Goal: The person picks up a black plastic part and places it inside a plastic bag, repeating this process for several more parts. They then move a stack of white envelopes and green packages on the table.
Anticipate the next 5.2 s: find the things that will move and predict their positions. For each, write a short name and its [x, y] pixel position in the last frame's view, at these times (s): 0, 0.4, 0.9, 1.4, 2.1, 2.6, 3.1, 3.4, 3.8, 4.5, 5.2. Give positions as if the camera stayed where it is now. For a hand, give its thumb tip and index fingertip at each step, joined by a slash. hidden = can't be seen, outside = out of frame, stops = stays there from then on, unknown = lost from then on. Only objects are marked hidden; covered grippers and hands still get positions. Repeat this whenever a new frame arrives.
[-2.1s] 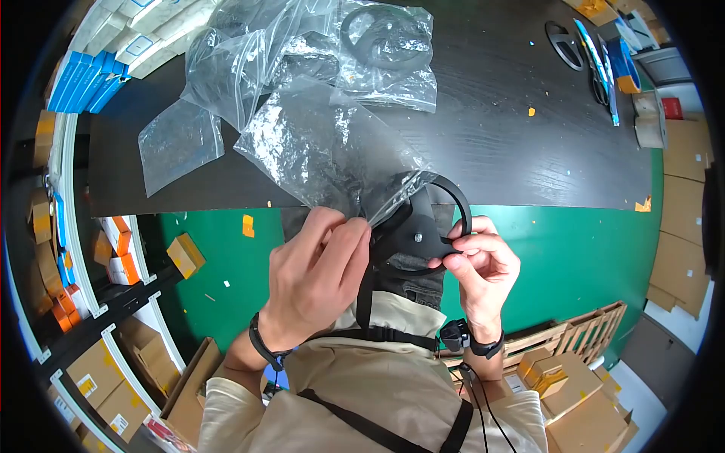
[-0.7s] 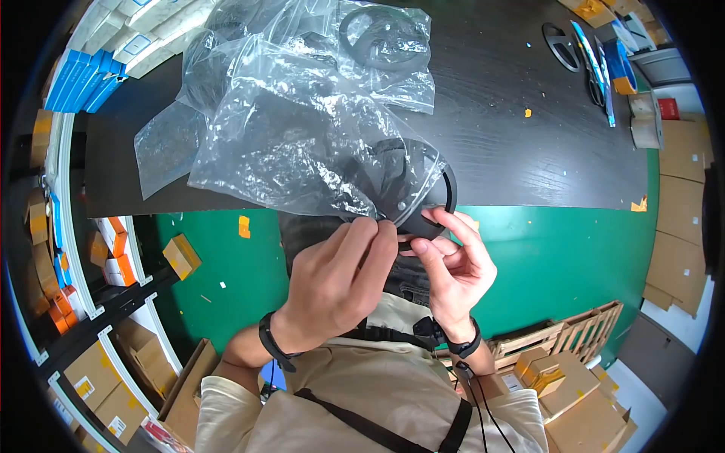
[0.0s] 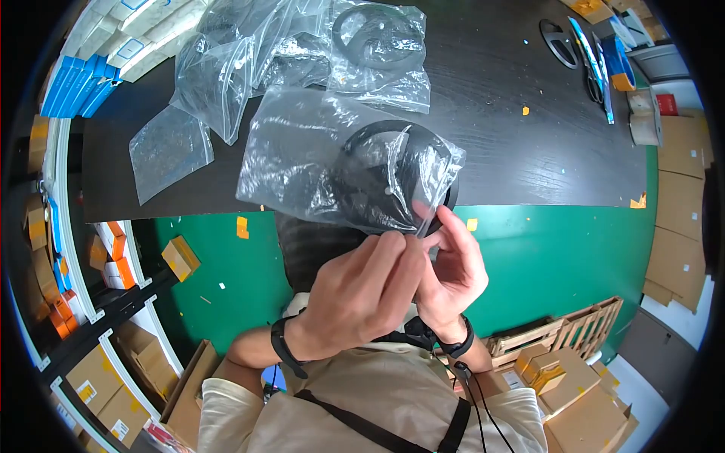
black round plastic part: [397, 178] [392, 183] [391, 184] [399, 174] [426, 90] [406, 19] [386, 23] [388, 32] stops
clear plastic bag: [346, 161] [352, 161] [352, 156] [369, 154] [423, 93] [410, 28] [393, 28] [399, 43] stops
black round plastic part: [558, 44] [558, 44] [558, 44] [558, 44] [558, 44] [558, 44] [558, 44] [558, 44] [559, 46] [538, 109] [526, 172]
clear plastic bag: [170, 152] [170, 152] [170, 152] [170, 152] [170, 152] [170, 152] [147, 149] [123, 174] [241, 154] [318, 159] [316, 158]
crumpled clear plastic bag: [217, 91] [217, 91] [217, 91] [217, 91] [217, 91] [217, 91] [201, 113] [189, 126] stops
left hand: [402, 257]/[409, 240] [398, 252]/[402, 233] [398, 258]/[404, 241] [408, 275]/[426, 256] [415, 290]/[440, 273] [183, 143]/[171, 147] [170, 149]/[163, 150] [117, 193]/[116, 197] [246, 233]/[240, 222] [362, 237]/[358, 217] [362, 209]/[359, 208]
right hand: [410, 245]/[438, 207] [409, 246]/[455, 209] [419, 237]/[447, 192] [424, 231]/[457, 200] [452, 165]/[481, 138] [441, 38]/[481, 17] [404, 44]/[402, 2] [525, 72]/[521, 50] [553, 68]/[558, 58] [536, 161]/[542, 140] [528, 199]/[528, 202]

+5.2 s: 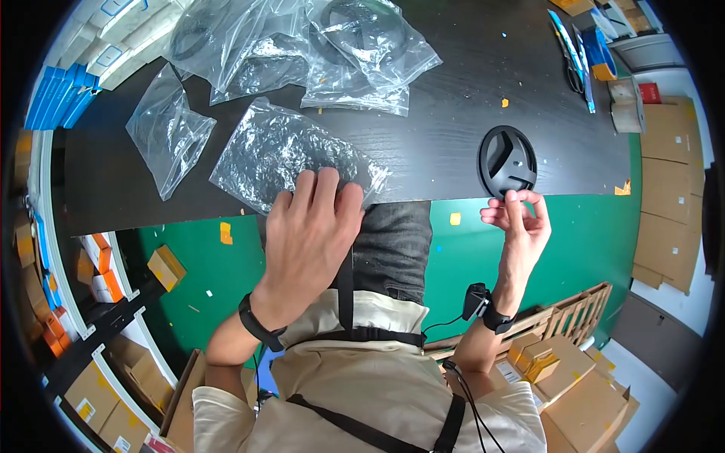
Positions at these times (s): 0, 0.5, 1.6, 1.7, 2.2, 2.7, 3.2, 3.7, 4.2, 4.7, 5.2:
black round plastic part: [507, 163] [522, 162] [397, 226] [393, 226] [391, 227] [410, 269] [399, 212] [398, 210] [400, 209] [400, 198] [395, 191]
clear plastic bag: [294, 159] [289, 161] [313, 164] [315, 165] [314, 168] [362, 137] [369, 147] [360, 147] [361, 152] [362, 145] [391, 129]
left hand: [342, 209]/[339, 207] [326, 215]/[327, 209] [358, 224]/[366, 209] [361, 229]/[371, 216] [351, 243]/[364, 217] [374, 297]/[405, 287] [363, 236]/[373, 203] [373, 252]/[397, 222] [383, 267]/[411, 233] [399, 276]/[423, 256] [353, 213]/[348, 181]
right hand: [511, 191]/[511, 193] [529, 196]/[536, 193] [419, 266]/[433, 214] [417, 267]/[430, 214] [413, 272]/[430, 217] [433, 301]/[466, 281] [397, 267]/[428, 233] [391, 267]/[446, 207] [396, 258]/[463, 195] [399, 252]/[469, 192] [405, 249]/[453, 205]

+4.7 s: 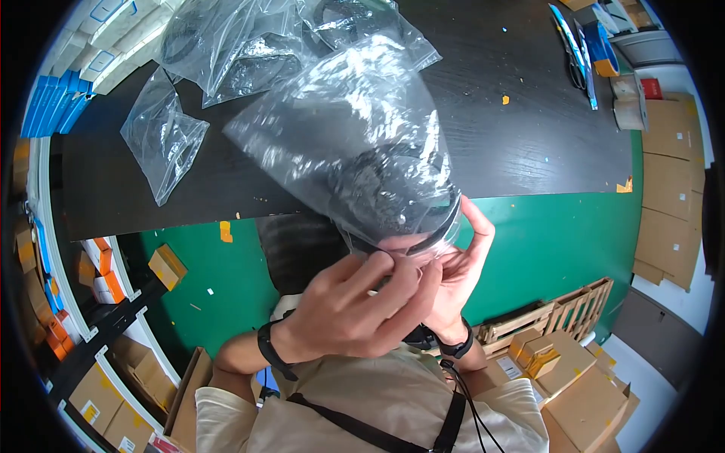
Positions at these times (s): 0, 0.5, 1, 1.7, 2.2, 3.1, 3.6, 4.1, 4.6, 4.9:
black round plastic part: [397, 202] [391, 195] [382, 177] [387, 180] [377, 195] [326, 16] [318, 9] [318, 9] [325, 10] [339, 10]
clear plastic bag: [357, 147] [387, 130] [384, 157] [387, 198] [389, 207] [343, 38] [345, 36] [345, 36] [352, 36] [360, 34]
crumpled clear plastic bag: [163, 136] [163, 136] [163, 136] [163, 136] [163, 136] [163, 136] [161, 129] [150, 141] [216, 33] [226, 31]
bagged black ring part: [188, 32] [188, 32] [188, 32] [188, 32] [188, 32] [188, 32] [188, 32] [188, 32] [206, 12] [217, 10]
left hand: [396, 281]/[420, 262] [347, 219]/[342, 186] [357, 220]/[359, 197] [395, 254]/[395, 251] [395, 258]/[396, 258] [155, 148]/[127, 121] [161, 136]/[138, 84] [148, 144]/[129, 102] [202, 24]/outside [208, 23]/outside
right hand: [396, 256]/[468, 194] [402, 253]/[451, 207] [397, 243]/[428, 240] [417, 224]/[447, 238] [424, 233]/[433, 199] [340, 57]/[334, 6] [348, 101]/[347, 30] [400, 103]/[412, 26] [321, 88]/outside [319, 93]/[299, 6]

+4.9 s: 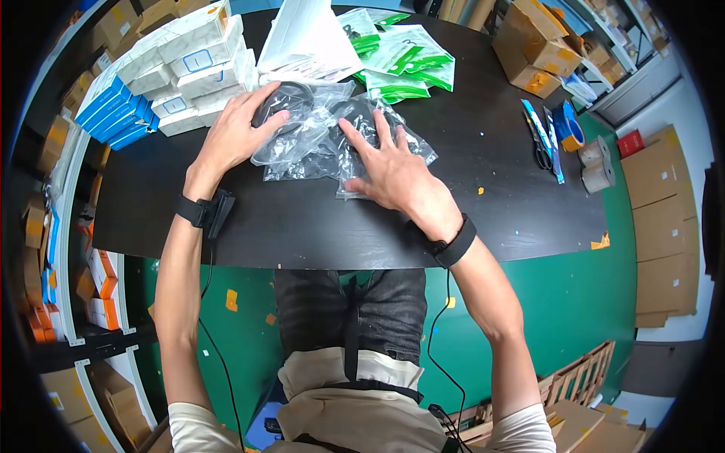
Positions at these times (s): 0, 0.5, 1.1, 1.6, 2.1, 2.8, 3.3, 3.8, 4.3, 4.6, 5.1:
black round plastic part: [368, 127] [424, 157] [509, 187] [521, 199] hidden hidden hidden hidden hidden hidden hidden
clear plastic bag: [379, 145] [433, 161] [508, 194] [518, 207] [525, 222] [516, 187] [515, 154] [525, 140] [529, 147] stops
crumpled clear plastic bag: [292, 127] [337, 176] [467, 197] [482, 210] [515, 177] hidden hidden hidden hidden hidden hidden
bagged black ring part: [285, 106] [337, 132] [461, 153] [480, 164] [511, 150] [488, 124] [471, 109] [479, 110] [490, 111] [479, 105] [479, 105]
left hand: [283, 117]/[273, 85] [330, 159]/[320, 113] [461, 177]/[458, 132] [481, 188]/[479, 143] [518, 161]/[513, 129] [503, 117]/[495, 94] [489, 100]/[464, 75] [498, 121]/[477, 82] [505, 87]/[490, 68] [503, 108]/[491, 86] [259, 238]/[257, 196]
right hand: [352, 185]/[345, 122] [408, 199]/[402, 142] [495, 217]/[512, 173] [509, 227]/[526, 192] [526, 221]/[540, 194] [478, 181]/[508, 145] [484, 156]/[501, 113] [501, 157]/[525, 119] [469, 222]/[494, 191] [479, 219]/[493, 200] [484, 217]/[485, 204]

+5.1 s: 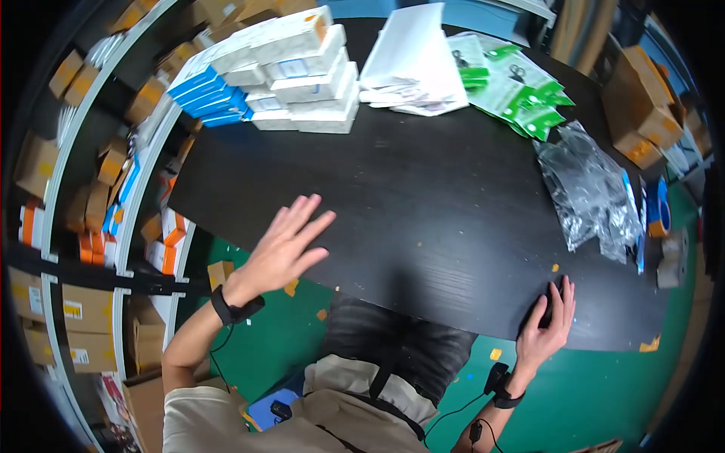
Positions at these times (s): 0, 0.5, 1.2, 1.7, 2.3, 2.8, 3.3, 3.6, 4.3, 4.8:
stack of white envelopes: [412, 66] [412, 66] [412, 66] [412, 66] [411, 54] [408, 52] [406, 45] [407, 45] [403, 52] [403, 52]
left hand: [326, 258]/[333, 219] [254, 182]/[241, 157] [266, 219]/[261, 180] [479, 133]/[488, 87] [445, 99]/[453, 71] [433, 94]/[430, 57] [428, 83]/[423, 55] [424, 82]/[421, 56] [438, 141]/[447, 97] [334, 287]/[333, 250]

